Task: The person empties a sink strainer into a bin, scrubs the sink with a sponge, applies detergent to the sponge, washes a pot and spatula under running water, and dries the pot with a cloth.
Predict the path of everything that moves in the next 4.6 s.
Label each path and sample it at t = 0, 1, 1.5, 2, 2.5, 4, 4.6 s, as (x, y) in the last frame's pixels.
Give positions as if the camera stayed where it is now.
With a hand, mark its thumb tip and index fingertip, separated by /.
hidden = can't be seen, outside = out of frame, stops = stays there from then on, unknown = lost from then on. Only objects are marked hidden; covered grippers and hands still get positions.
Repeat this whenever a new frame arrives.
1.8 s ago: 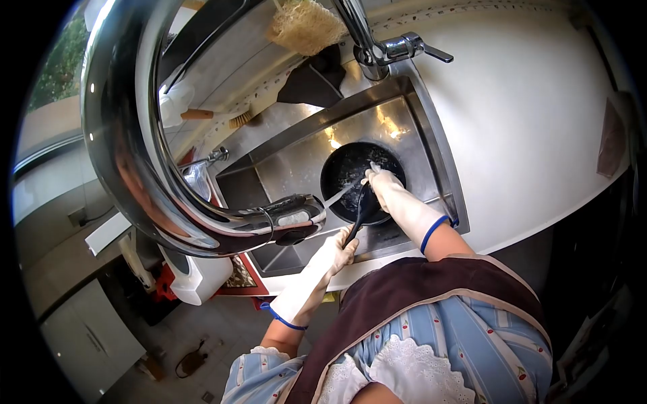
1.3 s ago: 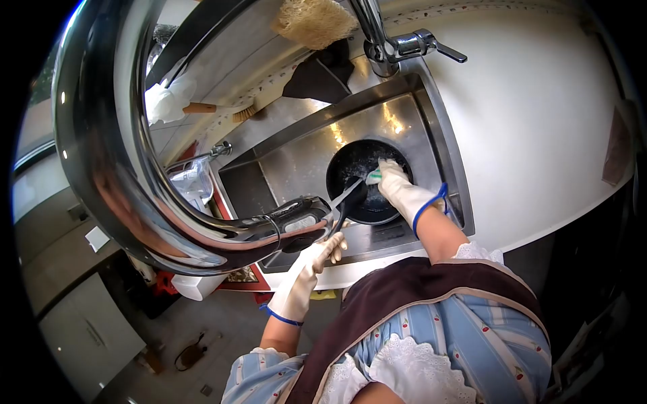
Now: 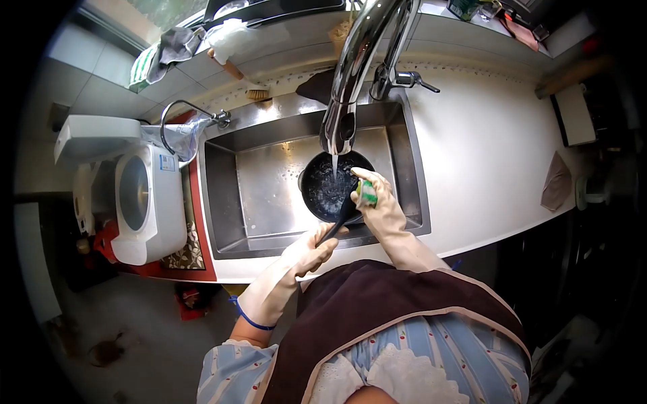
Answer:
black spatula: (343, 216) (325, 201) (342, 203) (337, 195) (329, 178) (318, 187) (328, 209)
yellow-green sponge: (366, 191) (347, 177) (371, 160) (366, 176) (360, 178) (332, 183) (332, 183)
left hand: (335, 240)/(341, 233) (323, 215)/(331, 219) (336, 236)/(341, 229) (331, 225)/(333, 219) (317, 200)/(316, 191) (299, 197)/(312, 209) (297, 243)/(294, 225)
right hand: (360, 190)/(359, 172) (331, 178)/(335, 163) (361, 154)/(358, 155) (356, 156)/(348, 155) (358, 154)/(358, 156) (435, 104)/(442, 106) (384, 187)/(391, 195)

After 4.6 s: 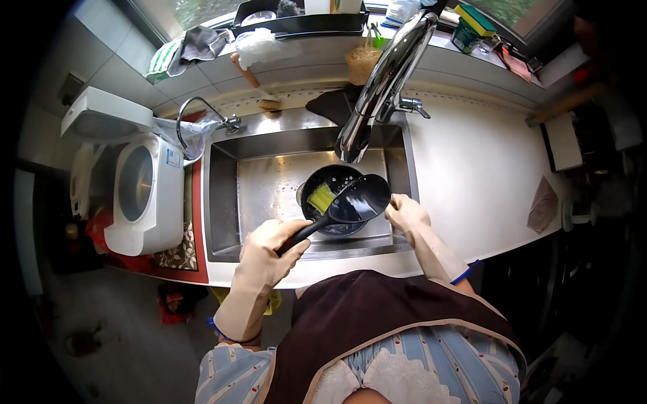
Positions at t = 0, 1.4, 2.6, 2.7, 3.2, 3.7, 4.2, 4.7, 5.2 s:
black spatula: (339, 212) (251, 231) hidden hidden hidden hidden hidden hidden hidden
yellow-green sponge: (321, 198) (321, 198) (321, 198) (321, 198) (321, 198) (321, 198) (321, 198) (341, 192) (340, 195)
left hand: (308, 242)/(305, 225) (240, 247)/(235, 240) (478, 226)/(473, 223) (477, 226)/(472, 224) (483, 228)/(478, 223) (481, 242)/(476, 234) (416, 253)/(416, 256) (309, 236)/(306, 237) (313, 224)/(292, 213)
right hand: (385, 201)/(390, 209) (351, 242)/(355, 244) (600, 197)/(603, 198) (606, 192)/(608, 192) (581, 154)/(581, 153) (567, 171)/(564, 169) (444, 210)/(438, 201) (342, 205)/(343, 191) (338, 216)/(337, 192)

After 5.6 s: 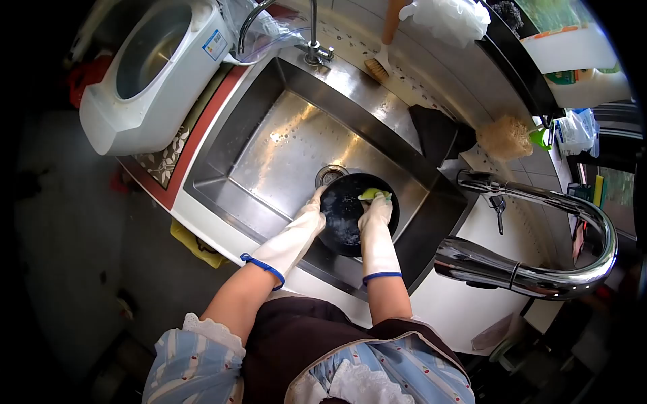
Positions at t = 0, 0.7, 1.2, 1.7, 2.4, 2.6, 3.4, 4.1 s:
yellow-green sponge: (373, 195) (367, 219) (332, 210) (360, 189) (363, 192) (338, 200) (337, 217) (337, 200)
left hand: (318, 203)/(323, 188) (319, 190)/(326, 189) (323, 185)/(331, 184) (322, 185)/(330, 185) (319, 185)/(329, 185) (317, 196)/(324, 193) (318, 187)/(327, 186) (306, 214)/(312, 205)
right hand: (383, 189)/(377, 189) (358, 222)/(362, 212) (332, 231)/(331, 223) (348, 202)/(358, 184) (352, 209)/(360, 191) (333, 218)/(333, 201) (332, 227)/(330, 224) (329, 214)/(328, 216)

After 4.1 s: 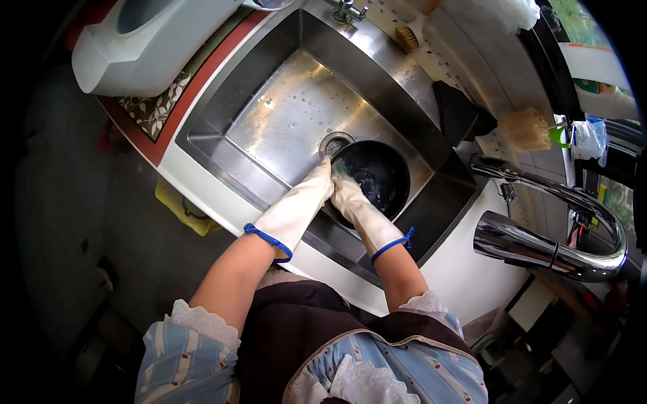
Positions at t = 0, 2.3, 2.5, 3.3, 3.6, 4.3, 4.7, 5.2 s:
black round pot: (369, 183) (368, 192) (368, 190) (360, 200) (363, 198) (363, 200) (363, 199) (368, 190)
yellow-green sponge: (340, 170) (366, 167) (341, 184) (364, 164) (384, 187) (360, 167) (388, 171) (345, 205)
left hand: (307, 181)/(314, 173) (316, 189)/(312, 182) (327, 162)/(326, 172) (332, 166)/(324, 178) (334, 177)/(327, 185) (319, 199)/(316, 206) (326, 186)/(326, 201) (306, 165)/(324, 165)
right hand: (330, 184)/(329, 187) (352, 170)/(355, 165) (331, 187)/(328, 186) (375, 169)/(368, 159) (383, 205)/(383, 197) (372, 158)/(370, 158) (410, 169)/(397, 164) (334, 199)/(330, 204)

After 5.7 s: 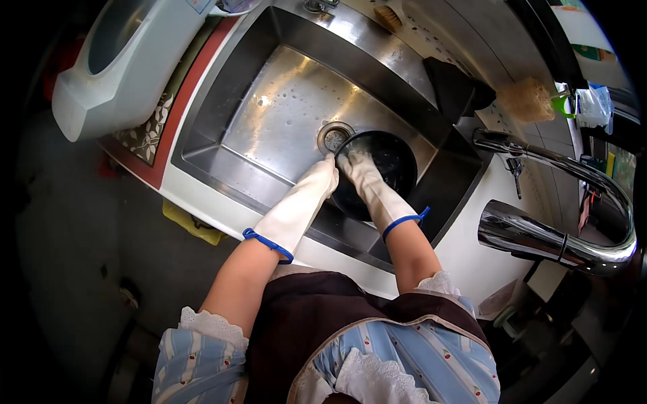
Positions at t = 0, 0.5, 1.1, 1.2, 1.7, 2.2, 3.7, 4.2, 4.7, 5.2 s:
black round pot: (374, 175) (375, 176) (375, 179) (375, 179) (373, 176) (375, 177) (374, 178) (377, 179) (380, 193) (382, 212)
yellow-green sponge: (356, 153) (378, 167) (372, 194) (376, 192) (350, 177) (367, 160) (401, 169) (393, 155) (348, 218) (431, 211)
left hand: (316, 151)/(329, 154) (325, 151)/(332, 158) (332, 158)/(333, 164) (331, 158)/(333, 165) (325, 166)/(324, 157) (328, 166)/(328, 155) (318, 156)/(326, 159) (333, 166)/(330, 171) (340, 190)/(341, 186) (361, 206)/(356, 192)
right hand: (349, 164)/(341, 156) (362, 180)/(373, 165) (361, 210)/(358, 203) (368, 204)/(366, 194) (348, 198)/(346, 182) (352, 176)/(363, 161) (395, 189)/(391, 177) (400, 189)/(394, 172) (349, 228)/(361, 224) (436, 215)/(437, 220)

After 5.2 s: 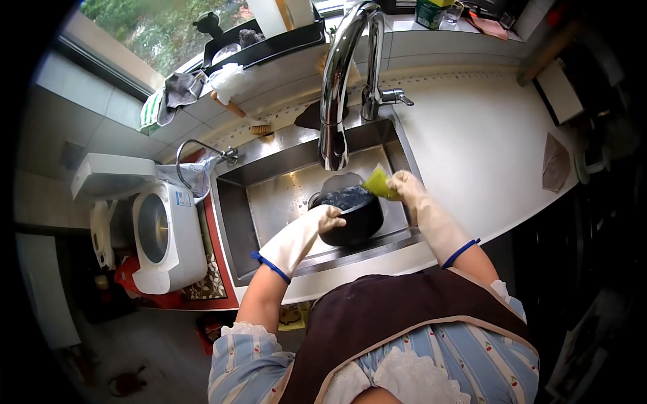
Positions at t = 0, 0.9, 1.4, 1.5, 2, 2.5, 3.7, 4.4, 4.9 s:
black round pot: (350, 214) (341, 186) (290, 213) (285, 214) (282, 215) (265, 214) (275, 210) stops
yellow-green sponge: (380, 183) (380, 138) (336, 181) (332, 179) (333, 188) (342, 191) (343, 193) (343, 200) (342, 198)
left hand: (343, 224)/(338, 220) (318, 176)/(324, 192) (267, 207)/(280, 219) (263, 209)/(276, 222) (270, 213)/(272, 215) (289, 236)/(288, 233) (330, 189)/(333, 191) (328, 192)/(330, 193) (329, 197)/(331, 197)
right hand: (386, 181)/(390, 182) (397, 132)/(386, 131) (345, 172)/(345, 174) (343, 171)/(343, 174) (344, 177)/(342, 181) (355, 179)/(355, 183) (342, 191)/(345, 183) (355, 176)/(354, 179) (356, 190)/(356, 191)

